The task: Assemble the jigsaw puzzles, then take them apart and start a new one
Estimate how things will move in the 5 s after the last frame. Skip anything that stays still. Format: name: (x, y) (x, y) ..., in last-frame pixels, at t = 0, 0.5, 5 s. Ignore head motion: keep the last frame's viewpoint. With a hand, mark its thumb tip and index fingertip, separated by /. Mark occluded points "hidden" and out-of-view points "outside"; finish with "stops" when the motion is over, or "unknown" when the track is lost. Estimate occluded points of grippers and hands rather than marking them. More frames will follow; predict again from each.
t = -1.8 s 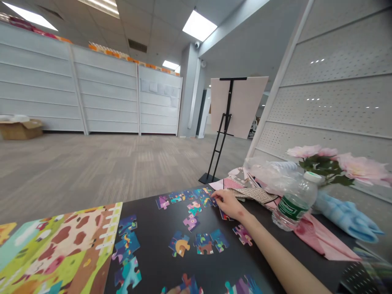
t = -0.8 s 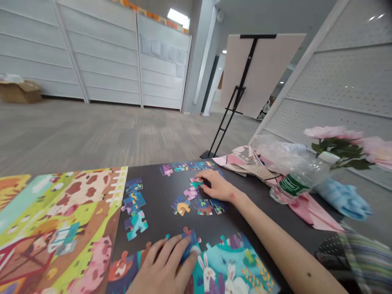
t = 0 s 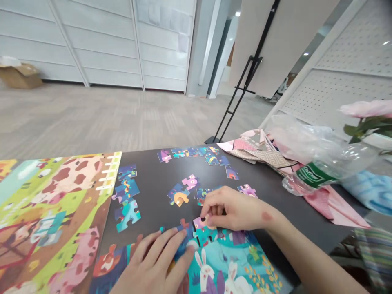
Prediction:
pink and teal puzzle piece: (204, 230) (205, 229) (221, 224)
right hand: (207, 223)/(205, 224) (210, 218)/(200, 218) (218, 190)/(211, 182)

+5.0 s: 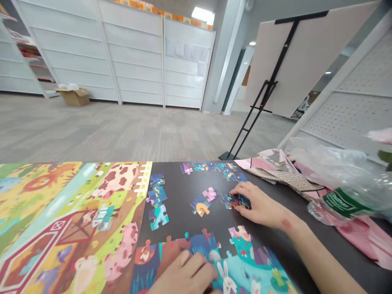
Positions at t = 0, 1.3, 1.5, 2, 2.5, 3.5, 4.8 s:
turquoise puzzle piece: (159, 216) (172, 229) (218, 248) (218, 244) (222, 245) (220, 243) (223, 241)
right hand: (238, 206)/(230, 198) (238, 198)/(231, 193) (237, 199)/(230, 193) (237, 199)/(231, 194) (236, 200)/(230, 195) (235, 200)/(229, 195) (253, 201)/(248, 197)

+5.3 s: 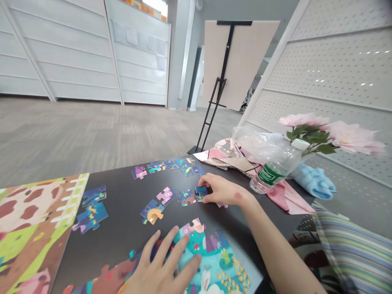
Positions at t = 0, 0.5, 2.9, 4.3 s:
left hand: (178, 270)/(196, 259) (180, 269)/(196, 257) (180, 255)/(195, 246) (181, 261)/(196, 247)
right hand: (204, 201)/(199, 189) (207, 190)/(201, 185) (212, 169)/(202, 163) (205, 174)/(199, 173)

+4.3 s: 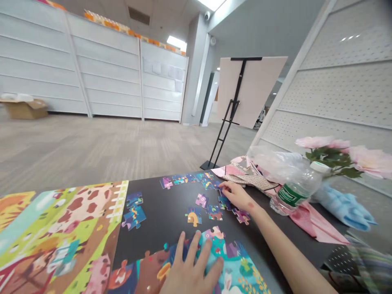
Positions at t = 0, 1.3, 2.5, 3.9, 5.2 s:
purple and magenta puzzle piece: (166, 183) (173, 192) (229, 228) (229, 232) (230, 240)
pink and purple patterned puzzle piece: (241, 216) (241, 216) (241, 216) (241, 216) (223, 225)
left hand: (206, 273)/(220, 261) outside/(224, 264) outside/(224, 265) outside/(221, 261) outside/(228, 274)
right hand: (224, 190)/(218, 189) (163, 190)/(165, 186) (227, 223)/(224, 221) (226, 232)/(226, 229) (224, 225)/(220, 214)

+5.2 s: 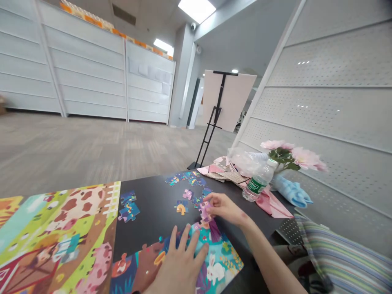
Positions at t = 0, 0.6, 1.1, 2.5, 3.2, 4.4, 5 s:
pink and purple patterned puzzle piece: (205, 211) (198, 218) stops
light pink puzzle piece: (187, 194) (187, 194) (187, 194) (208, 211) (206, 213) stops
left hand: (206, 281)/(208, 246) (203, 271)/(209, 247) (198, 255)/(205, 250) (203, 256)/(205, 248) (203, 257)/(205, 248) (199, 260)/(206, 248) (177, 184)/(175, 178)
right hand: (206, 210)/(204, 203) (197, 209)/(195, 204) (197, 192)/(193, 191) (206, 208)/(204, 202) (206, 213)/(204, 204) (205, 195)/(202, 188) (203, 199)/(202, 193)

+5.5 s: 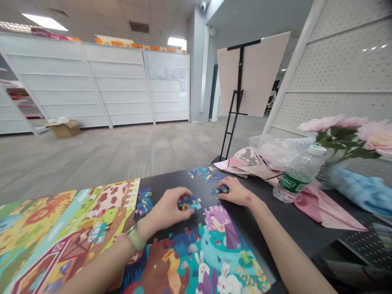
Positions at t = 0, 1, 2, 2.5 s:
blue and teal patterned puzzle piece: (190, 203) (200, 215) stops
blue and orange puzzle piece: (187, 205) (187, 205) (191, 206) (179, 208)
left hand: (191, 210)/(192, 197) (196, 226)/(205, 225) (192, 220)/(201, 214) (174, 211)/(175, 210)

